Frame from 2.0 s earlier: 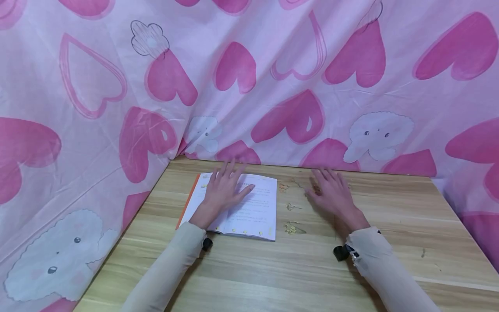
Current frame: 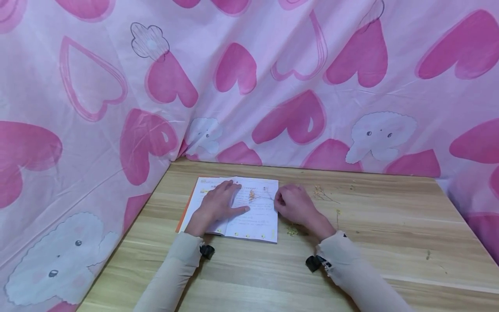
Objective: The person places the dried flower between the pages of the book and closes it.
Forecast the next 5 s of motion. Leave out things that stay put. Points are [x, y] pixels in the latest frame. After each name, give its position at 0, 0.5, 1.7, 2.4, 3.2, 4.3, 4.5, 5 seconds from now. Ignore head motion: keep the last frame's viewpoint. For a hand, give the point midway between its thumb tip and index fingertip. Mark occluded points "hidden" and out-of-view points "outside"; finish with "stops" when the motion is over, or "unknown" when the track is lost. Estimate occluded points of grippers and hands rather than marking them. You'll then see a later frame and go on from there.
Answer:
left hand: [245, 198] [245, 200] [249, 200] [272, 227] [275, 216] [257, 193] [253, 190] [244, 183]
right hand: [278, 204] [271, 207] [275, 193] [275, 193] [279, 189] [275, 193] stops

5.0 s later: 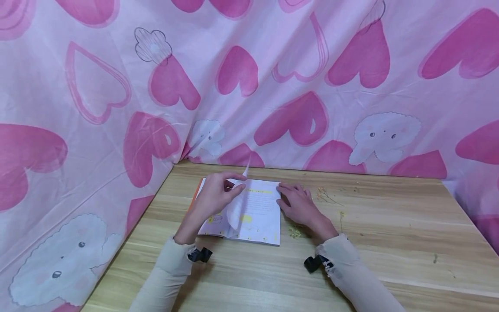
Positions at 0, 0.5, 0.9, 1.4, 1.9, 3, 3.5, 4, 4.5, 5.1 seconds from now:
left hand: [246, 184] [233, 179] [217, 174] [200, 182] [198, 199] [232, 200] stops
right hand: [277, 195] [278, 195] [278, 195] [278, 195] [278, 195] [278, 195] [278, 195] [298, 188] [314, 190] [332, 196]

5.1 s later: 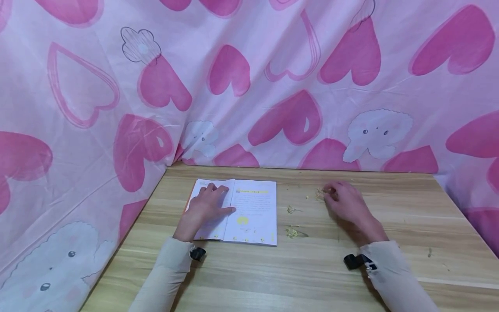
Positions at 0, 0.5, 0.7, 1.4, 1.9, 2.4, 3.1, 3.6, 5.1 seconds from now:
branched orange dried flower sprig: [320, 195] [323, 196] [323, 195] [319, 195] [315, 193] [305, 190] [284, 190] [270, 191] [247, 201]
right hand: [327, 194] [337, 204] [336, 205] [337, 204] [336, 201] [326, 197] [304, 201] [287, 202] [271, 197]

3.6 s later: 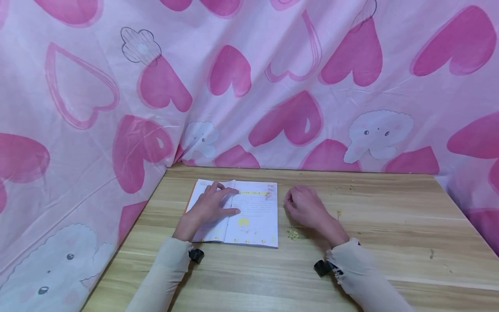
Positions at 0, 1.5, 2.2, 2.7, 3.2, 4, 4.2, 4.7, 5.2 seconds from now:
branched orange dried flower sprig: [271, 192] [248, 202] [248, 202] [248, 202] [248, 202] hidden hidden hidden hidden
left hand: [238, 203] [238, 203] [265, 230] [276, 231] [276, 230] [258, 209] [257, 202] [246, 188] [226, 185]
right hand: [288, 204] [272, 198] [272, 198] [272, 198] [279, 191] [275, 195] stops

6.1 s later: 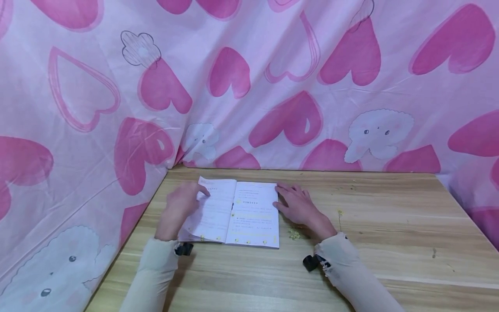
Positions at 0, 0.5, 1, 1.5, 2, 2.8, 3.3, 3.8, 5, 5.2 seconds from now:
left hand: [201, 200] [211, 206] [224, 203] [234, 198] stops
right hand: [275, 196] [275, 197] [275, 196] [275, 196] [275, 196] [294, 192] [302, 212] [304, 214] [303, 212] [302, 211]

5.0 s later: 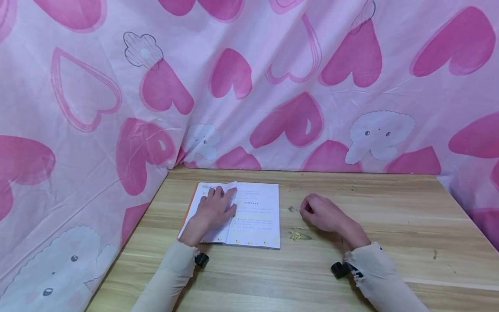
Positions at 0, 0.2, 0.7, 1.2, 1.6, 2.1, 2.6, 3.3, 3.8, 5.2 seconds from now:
small yellowish dried flower: [292, 209] [292, 208] [286, 208] [279, 209] [272, 207] [259, 203] [254, 201] stops
left hand: [236, 199] [237, 200] [242, 203] [242, 204] [242, 204] [242, 204] [242, 204] [241, 204] [239, 204] [272, 230]
right hand: [304, 213] [303, 211] [297, 211] [290, 213] [281, 211] [270, 208] [262, 206] [273, 196] stops

